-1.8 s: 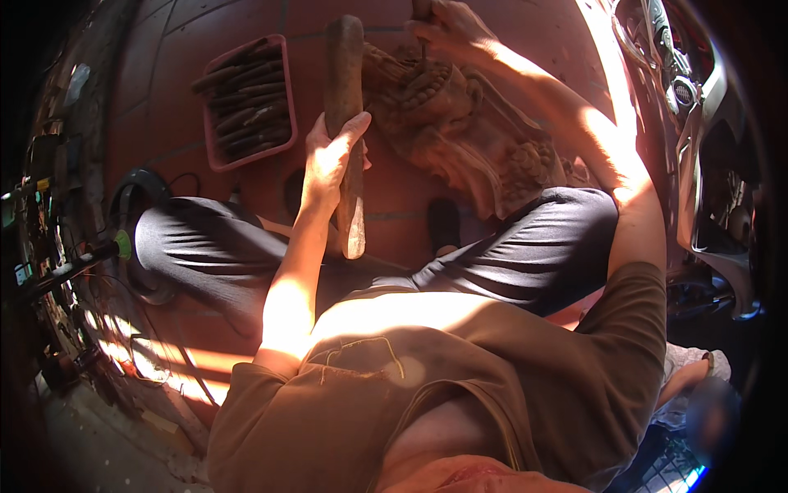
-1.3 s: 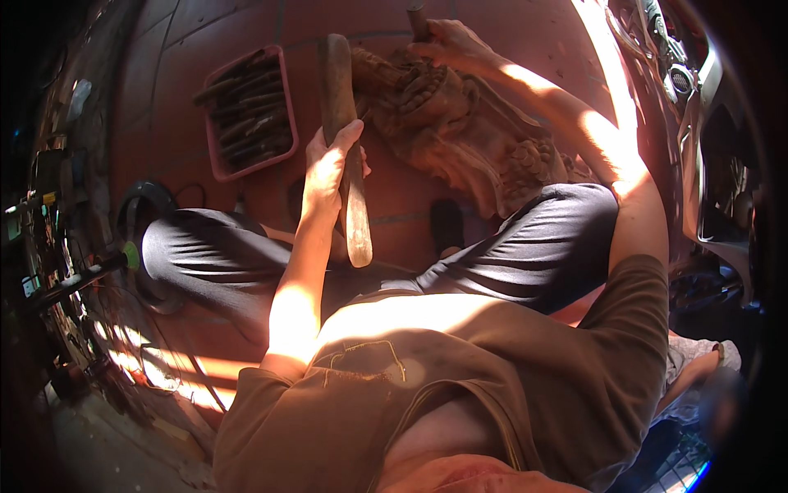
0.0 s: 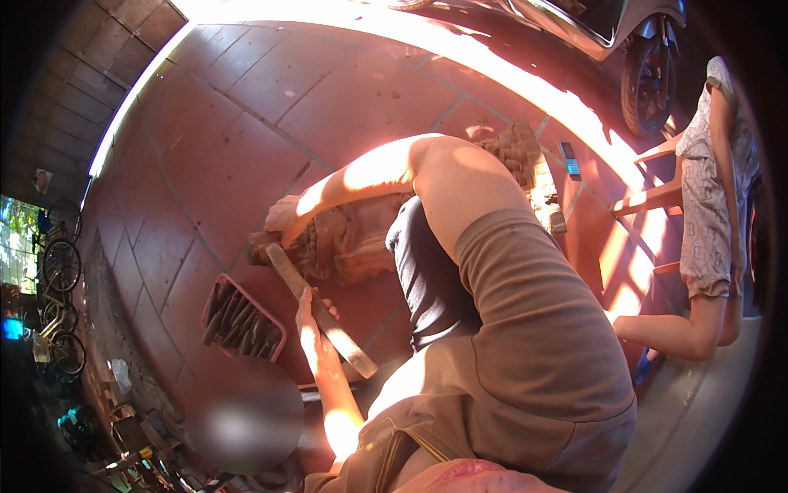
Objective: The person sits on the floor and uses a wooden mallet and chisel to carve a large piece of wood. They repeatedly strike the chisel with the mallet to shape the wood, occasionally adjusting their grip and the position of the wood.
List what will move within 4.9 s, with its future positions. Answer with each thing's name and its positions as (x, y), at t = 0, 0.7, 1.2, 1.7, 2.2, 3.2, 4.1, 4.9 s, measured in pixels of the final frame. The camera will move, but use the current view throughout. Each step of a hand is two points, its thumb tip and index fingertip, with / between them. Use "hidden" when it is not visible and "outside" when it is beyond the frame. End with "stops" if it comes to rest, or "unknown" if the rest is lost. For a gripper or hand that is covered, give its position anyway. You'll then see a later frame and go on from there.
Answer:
long wooden mallet: (319, 311) (322, 310) (337, 307) (341, 307) (345, 310) (349, 297) (339, 305) (339, 306)
wooden-handled chisel: (266, 238) (270, 237) hidden hidden hidden (156, 155) (270, 238) (283, 205)
left hand: (305, 289)/(314, 290) (313, 287)/(316, 287) (333, 285)/(333, 288) (338, 285)/(336, 289) (341, 288)/(340, 292) (346, 280)/(343, 284) (333, 284)/(334, 288) (330, 285)/(333, 291)
right hand: (286, 248)/(278, 237) (284, 244)/(282, 233) (280, 242)/(279, 231) (283, 244)/(282, 234) (280, 249)/(280, 239) (149, 182)/(161, 177) (282, 250)/(279, 240) (289, 219)/(291, 213)

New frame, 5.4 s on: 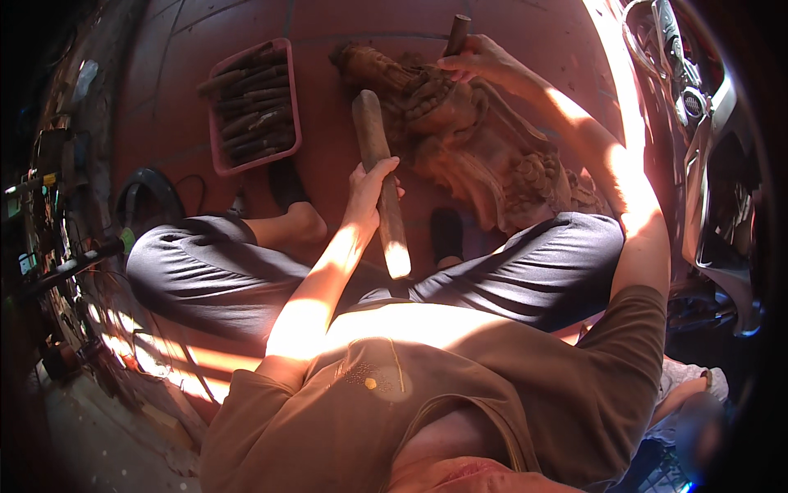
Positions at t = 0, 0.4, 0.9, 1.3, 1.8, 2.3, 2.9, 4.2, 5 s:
long wooden mallet: (383, 181) (383, 181) (385, 180) (384, 179) (384, 179) (383, 176) (377, 162) (368, 142) (368, 145)
wooden-handled chisel: (453, 47) (439, 52) (431, 52) (438, 43) (439, 58) (430, 67) (417, 81) (444, 44) (439, 63)
left hand: (396, 158)/(387, 162) (397, 156)/(388, 161) (398, 156)/(390, 160) (398, 156)/(389, 159) (399, 155)/(388, 158) (401, 156)/(389, 158) (400, 149)/(384, 149) (400, 150)/(377, 141) (400, 150)/(379, 144)
right hand: (440, 63)/(443, 59) (430, 69)/(439, 65) (421, 70)/(429, 62) (417, 62)/(428, 54) (429, 76)/(426, 64) (424, 83)/(421, 75) (419, 97)/(417, 86) (440, 75)/(437, 64) (438, 85)/(435, 80)

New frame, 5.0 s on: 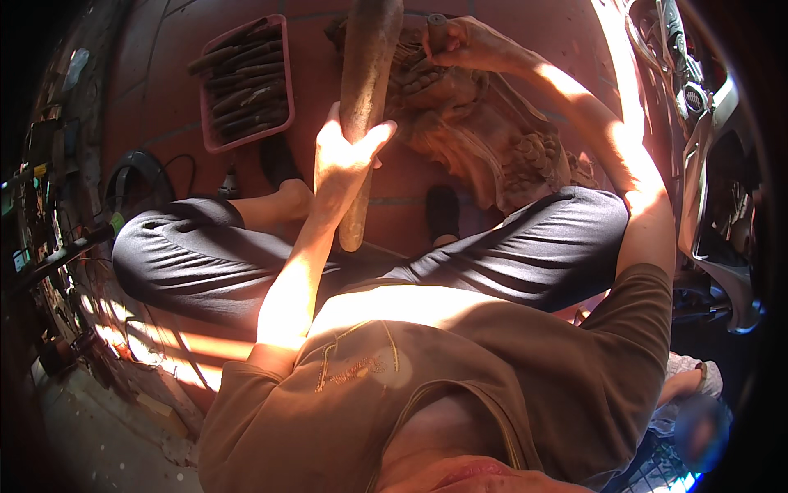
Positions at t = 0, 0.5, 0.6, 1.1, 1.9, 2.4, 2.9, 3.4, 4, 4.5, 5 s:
wooden-handled chisel: (437, 37) (445, 41) (446, 37) (475, 26) (484, 28) (475, 33) (493, 22) (482, 33) (483, 41) (490, 54) (481, 39)
right hand: (435, 60)/(432, 54) (443, 62)/(440, 61) (444, 60)/(444, 60) (466, 41)/(465, 45) (479, 29)/(474, 31) (467, 39)/(463, 42) (476, 21)/(474, 24) (463, 36)/(463, 37) (464, 44)/(464, 43) (467, 58)/(471, 58) (462, 50)/(464, 48)

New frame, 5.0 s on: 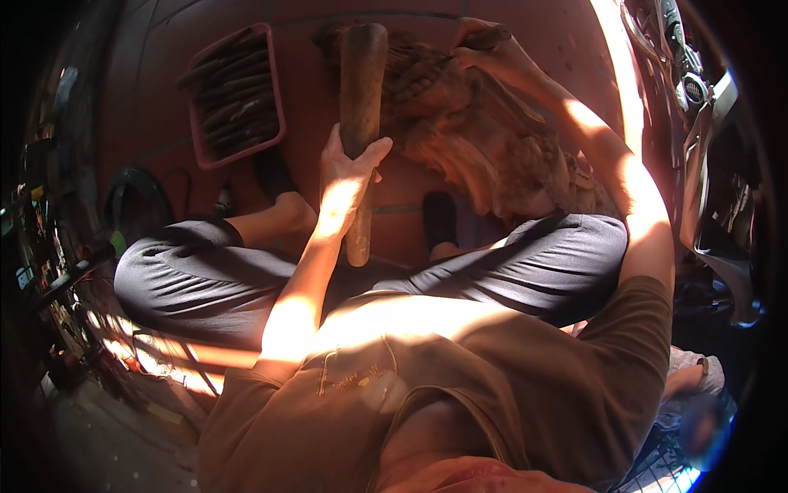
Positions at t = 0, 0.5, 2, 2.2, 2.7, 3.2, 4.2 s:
wooden-handled chisel: (475, 42) (468, 41) (462, 33) (457, 35) (429, 59) (478, 19) (448, 32)
right hand: (457, 54)/(458, 52) (448, 56)/(453, 54) (443, 49)/(447, 47) (439, 51)/(444, 49) (428, 65)/(432, 57) (461, 41)/(463, 34) (436, 54)/(441, 50)

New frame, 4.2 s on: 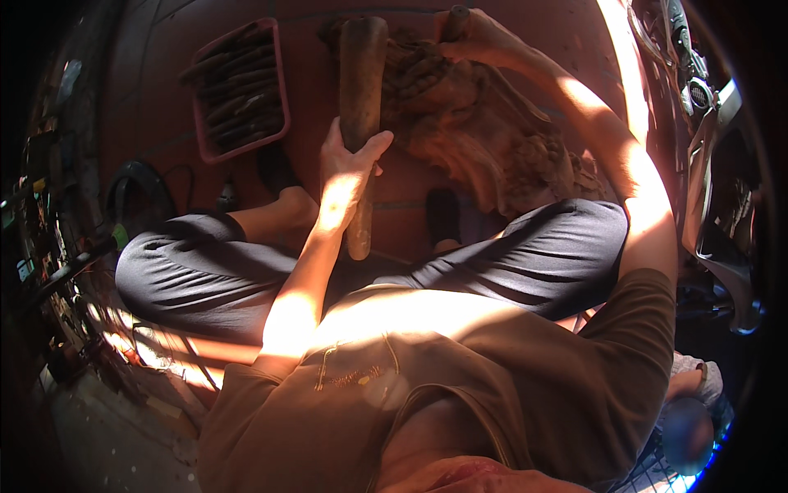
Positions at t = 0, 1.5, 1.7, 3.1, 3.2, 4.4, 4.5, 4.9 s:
long wooden mallet: (359, 134) (352, 137) (362, 139) (361, 141) (359, 140) (345, 146) stops
wooden-handled chisel: (452, 30) (484, 15) (472, 27) (489, 14) (486, 14) (461, 16) (455, 19) (406, 29)
left hand: (390, 133)/(369, 129) (384, 133)/(365, 129) (392, 137)/(373, 134) (388, 138)/(370, 137) (387, 137)/(368, 136) (363, 122)/(353, 128) (360, 123)/(350, 129) (367, 124)/(357, 128)
right hand: (439, 51)/(444, 47) (459, 32)/(460, 27) (464, 32)/(464, 28) (478, 23)/(478, 22) (478, 22)/(478, 21) (456, 30)/(452, 23) (448, 37)/(442, 26) (404, 57)/(401, 43)

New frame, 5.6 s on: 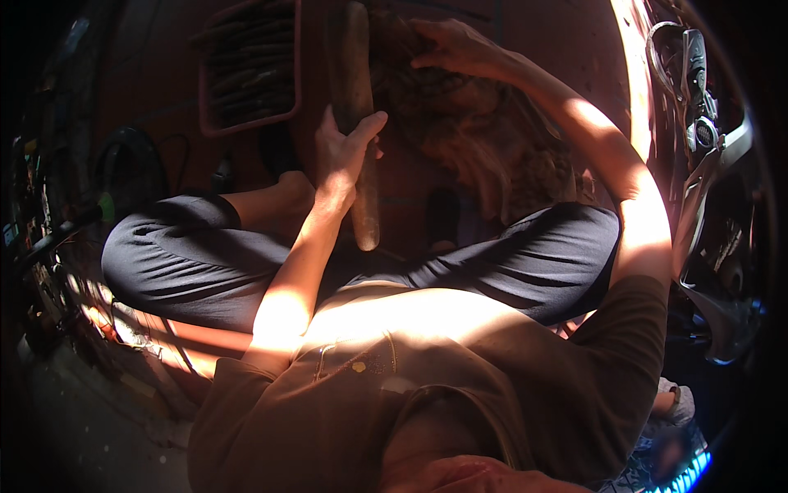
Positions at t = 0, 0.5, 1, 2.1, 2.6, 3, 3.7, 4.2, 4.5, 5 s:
long wooden mallet: (357, 123) (354, 107) (363, 112) (347, 109) (345, 107) (355, 108) (354, 112) (345, 114) (345, 115) (339, 106)
wooden-handled chisel: (410, 41) (405, 45) (410, 48) (402, 43) (401, 45) (404, 59) (415, 41) (420, 32) (415, 42) (402, 54)
left hand: (385, 115)/(365, 108) (389, 114)/(362, 100) (393, 117)/(365, 103) (380, 109)/(358, 102) (384, 108)/(359, 101) (389, 115)/(360, 102) (389, 116)/(364, 104) (380, 110)/(358, 101) (379, 109)/(357, 99) (376, 108)/(347, 93)
right hand: (413, 62)/(403, 30) (414, 72)/(400, 39) (414, 70)/(397, 39) (410, 62)/(404, 36) (411, 68)/(397, 32) (411, 79)/(396, 41) (417, 58)/(406, 32) (417, 55)/(415, 37) (417, 64)/(413, 44) (412, 76)/(397, 50)

